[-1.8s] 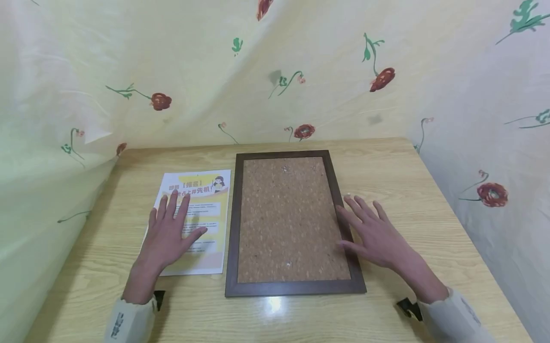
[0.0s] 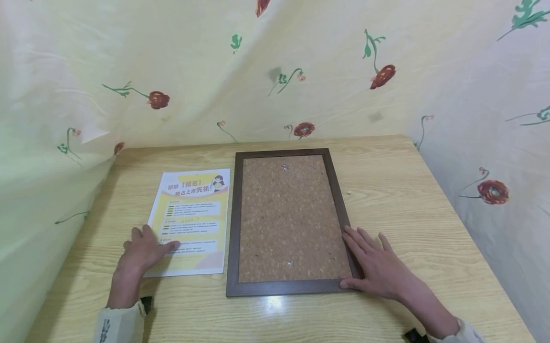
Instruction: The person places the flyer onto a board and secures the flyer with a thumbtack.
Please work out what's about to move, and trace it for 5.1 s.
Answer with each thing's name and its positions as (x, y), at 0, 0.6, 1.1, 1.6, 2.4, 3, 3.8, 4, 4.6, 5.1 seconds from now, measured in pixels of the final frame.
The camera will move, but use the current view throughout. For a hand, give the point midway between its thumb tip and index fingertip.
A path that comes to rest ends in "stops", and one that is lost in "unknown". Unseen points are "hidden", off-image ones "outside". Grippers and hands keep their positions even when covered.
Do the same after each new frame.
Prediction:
yellow and white flyer: (189, 220) (189, 220) (189, 221) (189, 221) (182, 221) (178, 208) (194, 201) (202, 201) (215, 202) (232, 205)
left hand: (171, 237) (166, 244) (156, 244) (155, 239) (145, 231) (138, 226) (160, 223) (169, 221) (185, 220) (202, 225)

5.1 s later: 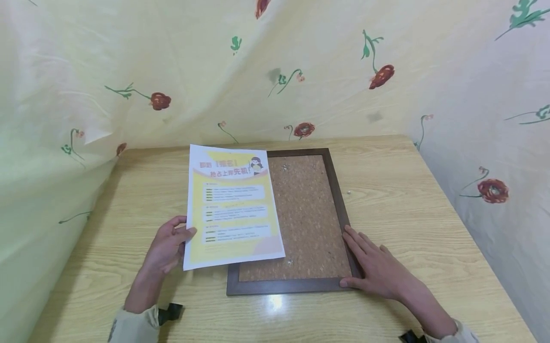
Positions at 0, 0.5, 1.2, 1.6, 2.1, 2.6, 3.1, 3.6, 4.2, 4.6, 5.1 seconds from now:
yellow and white flyer: (232, 205) (247, 204) (263, 203) (271, 202) (281, 204) (288, 204) (291, 206) (291, 209) stops
left hand: (203, 224) (218, 224) (235, 221) (243, 220) (252, 220) (261, 218) (264, 218) (267, 221) (267, 221) (267, 218) (255, 218)

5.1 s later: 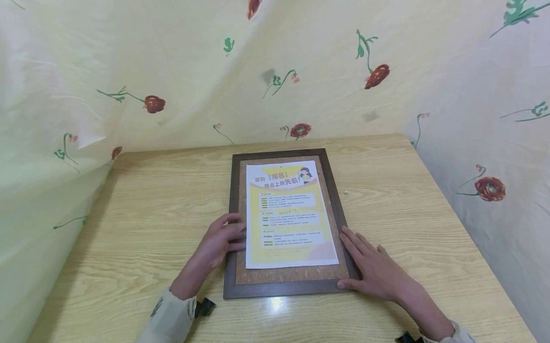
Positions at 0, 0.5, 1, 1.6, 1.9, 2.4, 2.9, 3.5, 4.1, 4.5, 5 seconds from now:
left hand: (251, 220) (236, 222) (224, 224) (238, 239) (247, 251) (253, 260) (255, 266) stops

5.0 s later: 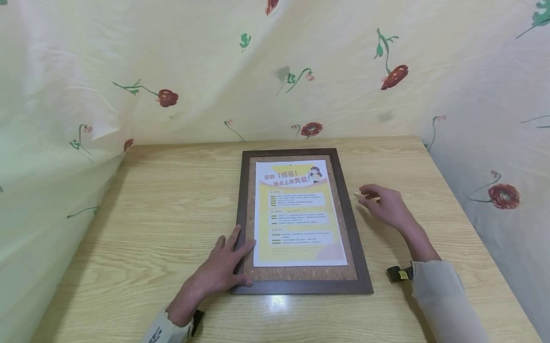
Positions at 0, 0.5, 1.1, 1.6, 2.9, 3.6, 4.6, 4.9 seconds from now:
small metal thumbtack: (357, 193) (357, 193) (354, 195) (354, 196) (344, 179) (312, 162) (294, 161) (292, 162)
right hand: (369, 195) (368, 192) (364, 194) (365, 194) (353, 177) (322, 164) (304, 159) (302, 159)

